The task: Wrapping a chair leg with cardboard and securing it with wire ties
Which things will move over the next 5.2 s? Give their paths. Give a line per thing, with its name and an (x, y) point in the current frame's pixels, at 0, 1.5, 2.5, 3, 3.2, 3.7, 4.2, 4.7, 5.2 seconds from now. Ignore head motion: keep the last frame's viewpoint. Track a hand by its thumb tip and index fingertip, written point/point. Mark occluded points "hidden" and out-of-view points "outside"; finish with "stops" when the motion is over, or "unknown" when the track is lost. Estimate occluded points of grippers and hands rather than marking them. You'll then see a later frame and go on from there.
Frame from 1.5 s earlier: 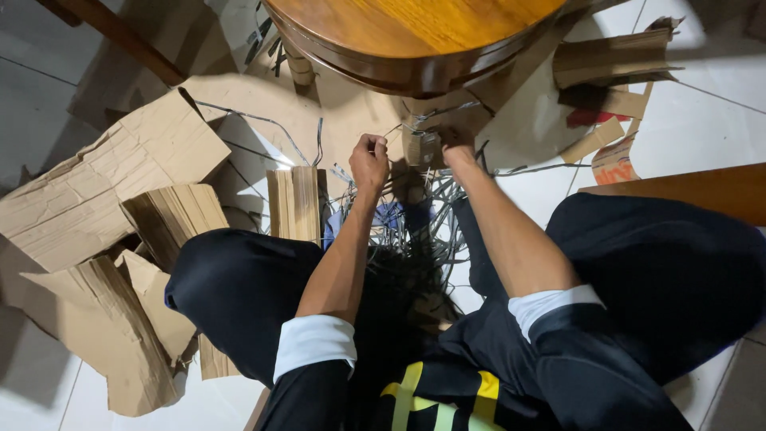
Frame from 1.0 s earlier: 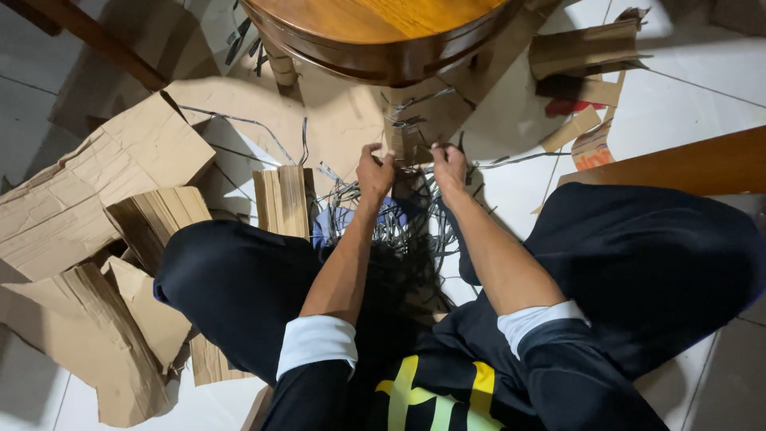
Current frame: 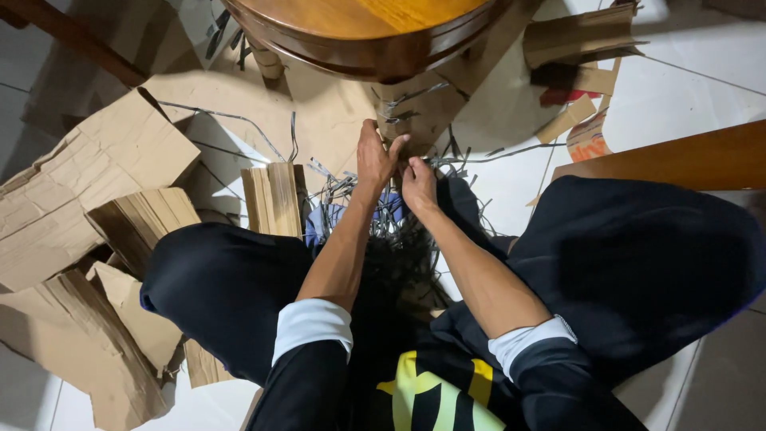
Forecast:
gray tie strand: (403, 159) (416, 164) (398, 140) (383, 138) (388, 140) (394, 139) (428, 144) (439, 141) (432, 141)
left hand: (408, 136)/(380, 129) (405, 136)/(377, 114) (405, 134)/(381, 114) (388, 134)/(368, 111) (390, 138)/(383, 115) (389, 134)/(389, 122) (396, 140)/(386, 122) (398, 139)/(381, 124) (403, 141)/(386, 124)
right hand: (408, 164)/(404, 162) (432, 150)/(434, 149) (409, 142)/(410, 148) (397, 152)/(413, 139) (389, 162)/(409, 145) (406, 146)/(412, 137) (448, 172)/(438, 174) (464, 176)/(459, 167) (455, 176)/(442, 181)

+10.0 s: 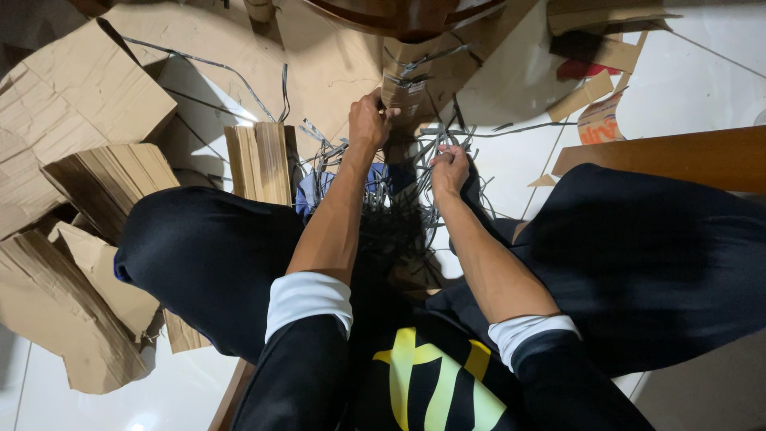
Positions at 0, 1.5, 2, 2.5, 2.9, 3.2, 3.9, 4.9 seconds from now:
gray tie strand: (436, 114) (420, 113) (387, 111) (386, 105) (386, 105) (384, 99) (383, 98) (395, 122)
left hand: (398, 110)/(390, 103) (399, 111)/(391, 104) (393, 108)/(394, 100) (393, 104)/(393, 90) (393, 104)/(395, 91) (379, 82)/(385, 85) (371, 78)/(385, 75) (407, 119)/(416, 123)
right hand: (447, 155)/(437, 149) (447, 114)/(438, 115) (387, 106)/(417, 101) (389, 98)/(413, 87) (380, 101)/(420, 96) (386, 104)/(417, 104) (386, 106)/(412, 122) (431, 118)/(422, 122)

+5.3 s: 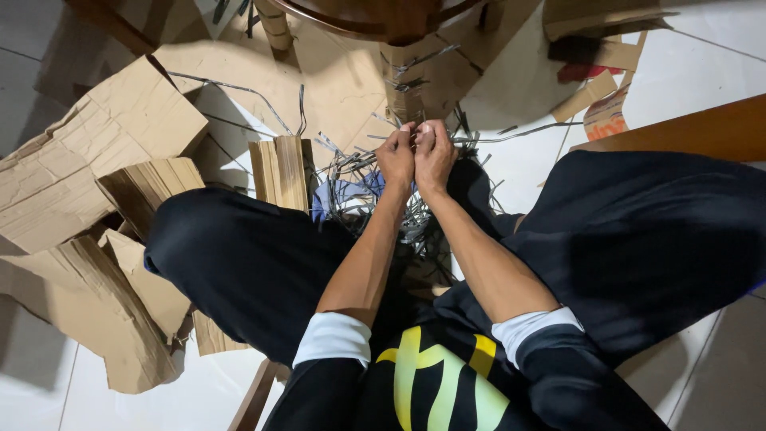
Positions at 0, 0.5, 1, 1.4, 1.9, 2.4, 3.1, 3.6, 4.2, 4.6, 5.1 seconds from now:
right hand: (429, 127)/(419, 129) (416, 145)/(409, 143) (416, 154)/(408, 143) (421, 124)/(420, 119) (426, 122)/(422, 124) (423, 139)/(419, 141) (424, 119)/(421, 115) (423, 121)/(421, 117) (420, 117)/(419, 120) (431, 117)/(424, 116) (437, 105)/(428, 98)

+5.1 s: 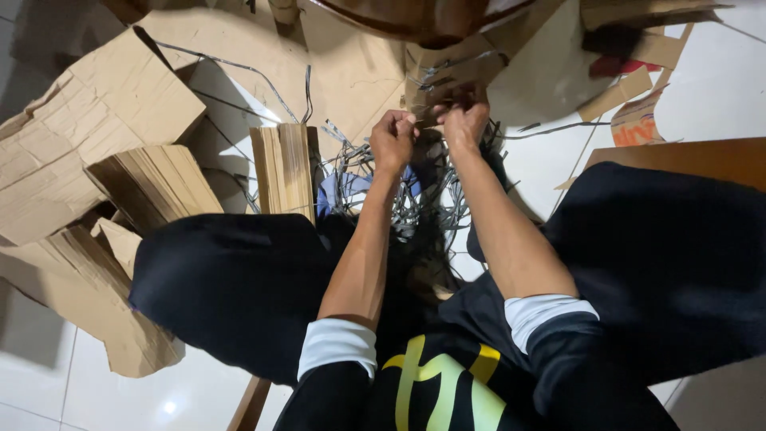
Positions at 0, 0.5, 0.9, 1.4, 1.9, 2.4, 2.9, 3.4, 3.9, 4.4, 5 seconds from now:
gray tie strand: (427, 117) (428, 109) (436, 109) (438, 121) (445, 122) (444, 120) (434, 118) (434, 116) (432, 112) (435, 117) (420, 110)
left hand: (410, 118)/(414, 119) (417, 111)/(415, 113) (429, 112)/(424, 116) (432, 112)/(427, 114) (432, 114)/(428, 113) (436, 114)/(429, 112) (434, 114)/(429, 113) (426, 115)/(426, 113) (414, 115)/(412, 117) (400, 121)/(410, 125) (384, 103)/(393, 111)
right hand: (455, 102)/(446, 94) (448, 101)/(446, 96) (454, 91)/(451, 89) (462, 119)/(458, 119) (428, 133)/(431, 135) (443, 125)/(455, 118) (433, 127)/(438, 119) (447, 122)/(446, 122) (460, 111)/(459, 114) (467, 116)/(457, 117) (455, 73)/(454, 70)

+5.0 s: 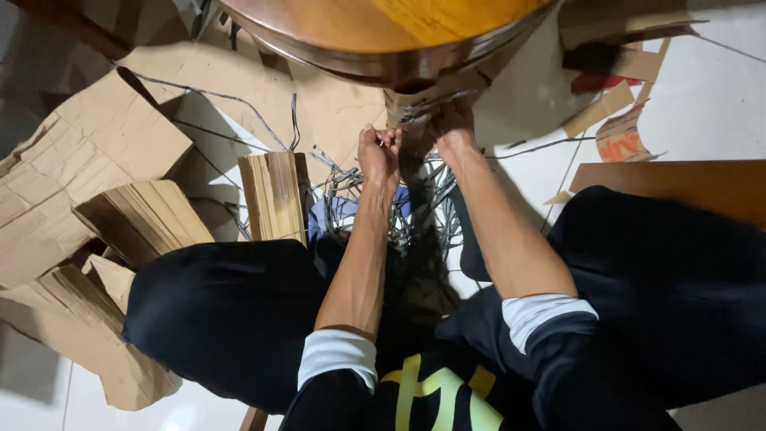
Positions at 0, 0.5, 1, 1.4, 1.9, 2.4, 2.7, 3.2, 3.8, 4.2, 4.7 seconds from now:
gray tie strand: (407, 133) (414, 136) (424, 135) (432, 134) (430, 133) (426, 138) (430, 139) (425, 136) stops
left hand: (371, 127)/(380, 136) (386, 126)/(399, 140) (423, 134)/(420, 138) (428, 130)/(427, 132) stops
right hand: (440, 96)/(439, 93) (437, 95)/(438, 99) (439, 97)/(441, 103) (450, 92)/(446, 96) (444, 128)/(449, 142) (425, 146)/(422, 145) (420, 144)/(420, 142) (425, 139)/(429, 136) (421, 138)/(427, 139) (420, 130)/(431, 131) (422, 121)/(435, 122)

